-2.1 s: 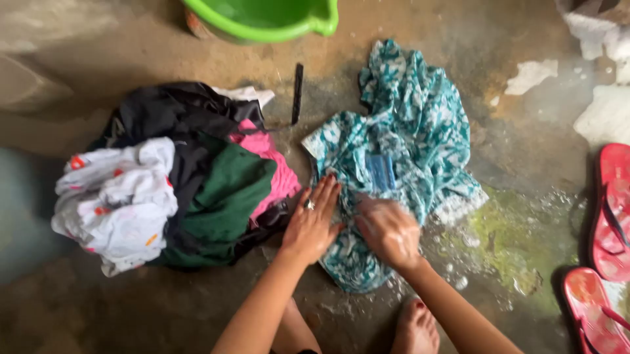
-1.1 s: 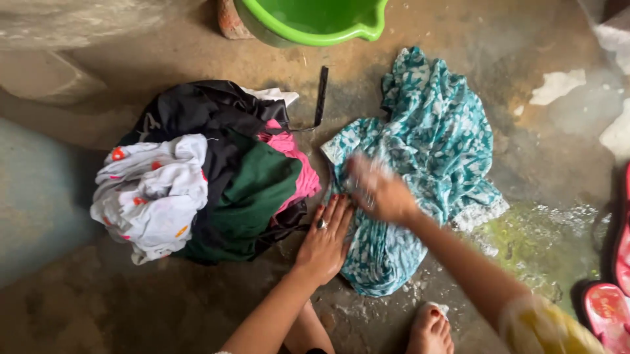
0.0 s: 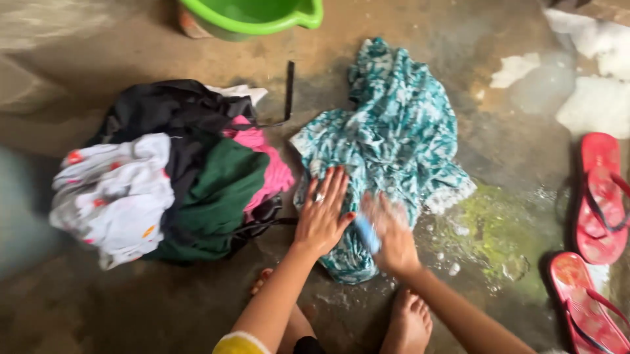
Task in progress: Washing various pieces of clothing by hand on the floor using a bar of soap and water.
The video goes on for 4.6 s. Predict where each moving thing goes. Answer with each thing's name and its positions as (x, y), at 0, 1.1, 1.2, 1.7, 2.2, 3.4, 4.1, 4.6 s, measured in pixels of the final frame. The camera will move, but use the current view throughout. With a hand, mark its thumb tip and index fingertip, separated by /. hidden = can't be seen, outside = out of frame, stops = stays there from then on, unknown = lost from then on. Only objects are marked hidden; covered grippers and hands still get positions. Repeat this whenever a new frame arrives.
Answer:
teal and white floral garment: (389, 152) (393, 146) (398, 158) (380, 164) (373, 190) (362, 199) (367, 222) (422, 172)
blue soap bar: (366, 234) (380, 138) (381, 130) (383, 270) hidden hidden hidden (480, 177)
left hand: (357, 217)/(348, 176) (358, 233)/(334, 190) (360, 232)/(340, 189) (393, 226)/(399, 180) (368, 273)/(361, 253) (391, 193)/(376, 152) (375, 213)/(365, 193) (403, 129)/(383, 156)
right hand: (365, 233)/(356, 209) (359, 217)/(345, 193) (360, 159)/(358, 144) (378, 275)/(382, 260) (372, 154)/(368, 141) (384, 224)/(373, 199) (380, 222)/(380, 202) (483, 143)/(466, 155)

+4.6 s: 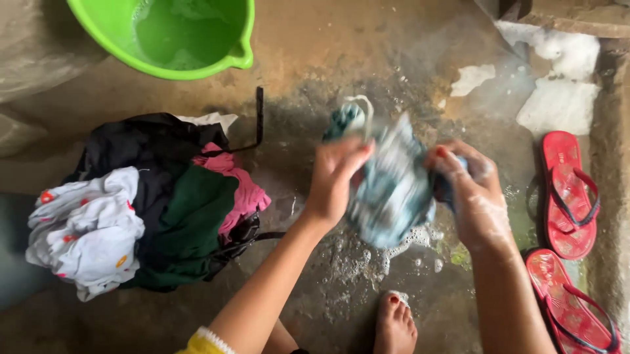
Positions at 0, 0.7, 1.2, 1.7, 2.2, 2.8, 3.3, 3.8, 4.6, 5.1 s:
teal and white floral garment: (388, 185) (358, 191) (372, 210) (359, 208) (354, 205) (384, 206) (387, 207) (357, 213) (381, 229) (378, 227)
blue soap bar: (448, 182) hidden hidden (433, 263) stops
left hand: (365, 146)/(350, 172) (331, 208)/(325, 195) (355, 205)/(349, 202) (335, 162)/(337, 158) (344, 191)/(343, 186) (396, 224)/(381, 203) (380, 173)/(366, 157) (362, 192)/(346, 188) (374, 224)/(359, 209) (376, 161)/(357, 168)
right hand: (440, 154)/(428, 164) (355, 216)/(358, 182) (404, 209)/(421, 180) (362, 195)/(360, 188) (353, 209)/(361, 199) (382, 221)/(394, 200) (404, 180)/(401, 170) (366, 228)/(360, 192) (376, 237)/(377, 212) (382, 167)/(385, 183)

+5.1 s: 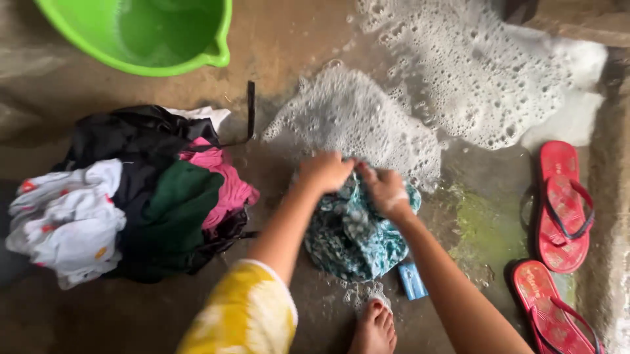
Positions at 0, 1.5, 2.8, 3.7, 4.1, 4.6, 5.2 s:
teal and white floral garment: (354, 226) (368, 203) (365, 189) (295, 209) (81, 181) (144, 185) (164, 128)
left hand: (356, 160)/(338, 166) (350, 148)/(326, 133) (373, 170)/(364, 145) (300, 172)/(266, 171) (74, 170)/(1, 134) (79, 208)/(8, 173) outside
right hand: (362, 166)/(365, 183) (433, 109)/(450, 82) (396, 149)/(408, 147) (326, 175)/(325, 147) (115, 188)/(135, 124) (199, 182)/(194, 170) outside

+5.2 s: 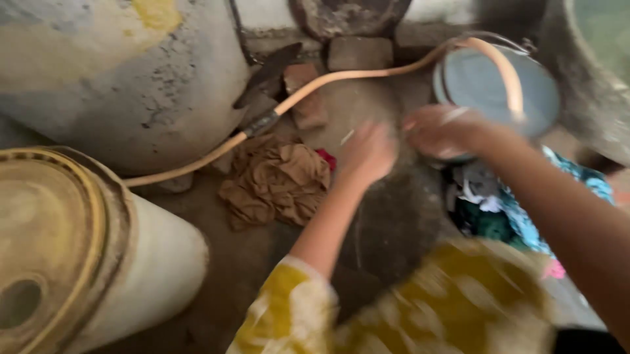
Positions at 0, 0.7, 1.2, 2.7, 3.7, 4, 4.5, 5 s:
brown garment: (276, 182) (231, 193) (412, 180) outside outside outside outside outside
red garment: (326, 159) (326, 159) (446, 173) (573, 315) (539, 236) stops
left hand: (388, 144)/(386, 131) (282, 187)/(268, 168) (444, 188)/(417, 164) (611, 312)/outside (553, 309)/(614, 318) (583, 261)/(585, 264) outside outside
right hand: (415, 141)/(413, 132) (343, 204)/(340, 192) (424, 238)/(412, 206) outside outside outside outside outside

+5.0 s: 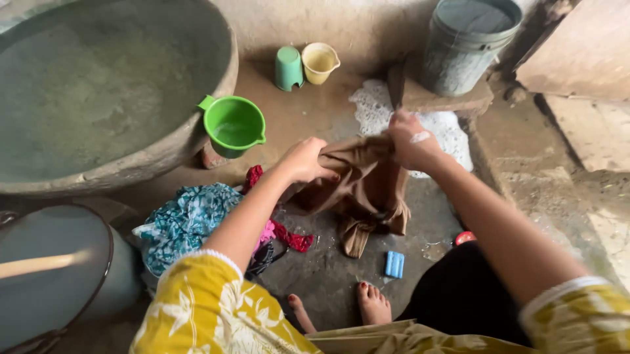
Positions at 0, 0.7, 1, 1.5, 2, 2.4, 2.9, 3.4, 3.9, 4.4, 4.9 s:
brown garment: (359, 187) (337, 191) (344, 195) (346, 194) (338, 208) (348, 189) (350, 196) (348, 194) (345, 201) (339, 191) (328, 193)
left hand: (337, 176)/(327, 159) (330, 162)/(325, 145) (342, 195)/(310, 137) (328, 164)/(328, 146) (309, 153)/(313, 156) (315, 183)/(319, 158) (330, 163)/(338, 154) (338, 184)/(334, 170) (337, 156)/(344, 156) (351, 180)/(326, 166) (327, 151)/(333, 151)
right hand: (398, 161)/(395, 142) (360, 175)/(350, 172) (356, 157)/(339, 147) (358, 157)/(356, 165) (358, 207)/(355, 195) (366, 153)/(365, 153) (365, 183)/(366, 165) (367, 166)/(355, 148) (361, 166)/(370, 152) (375, 124)/(367, 141) (351, 174)/(349, 174)

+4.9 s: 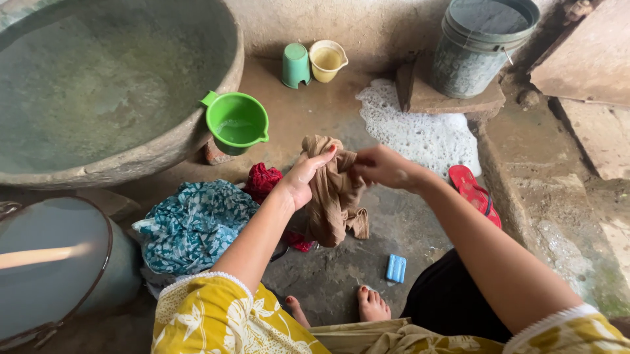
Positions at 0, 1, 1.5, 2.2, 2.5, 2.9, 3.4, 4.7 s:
brown garment: (333, 192) (324, 192) (322, 210) (325, 204) (325, 202) (323, 204) (323, 198) (325, 204)
left hand: (333, 149)/(339, 150) (315, 165)/(303, 157) (334, 164)/(334, 156) (308, 175)/(302, 148) (323, 149)/(329, 152) (320, 132)/(319, 140) (298, 151)/(282, 164) (331, 159)/(306, 172)
right hand: (356, 173)/(354, 173) (342, 172)/(341, 167) (360, 148)/(346, 150) (355, 129)/(340, 133) (351, 153)/(350, 132) (339, 187)/(339, 188) (379, 111)/(367, 130) (374, 149)/(364, 155)

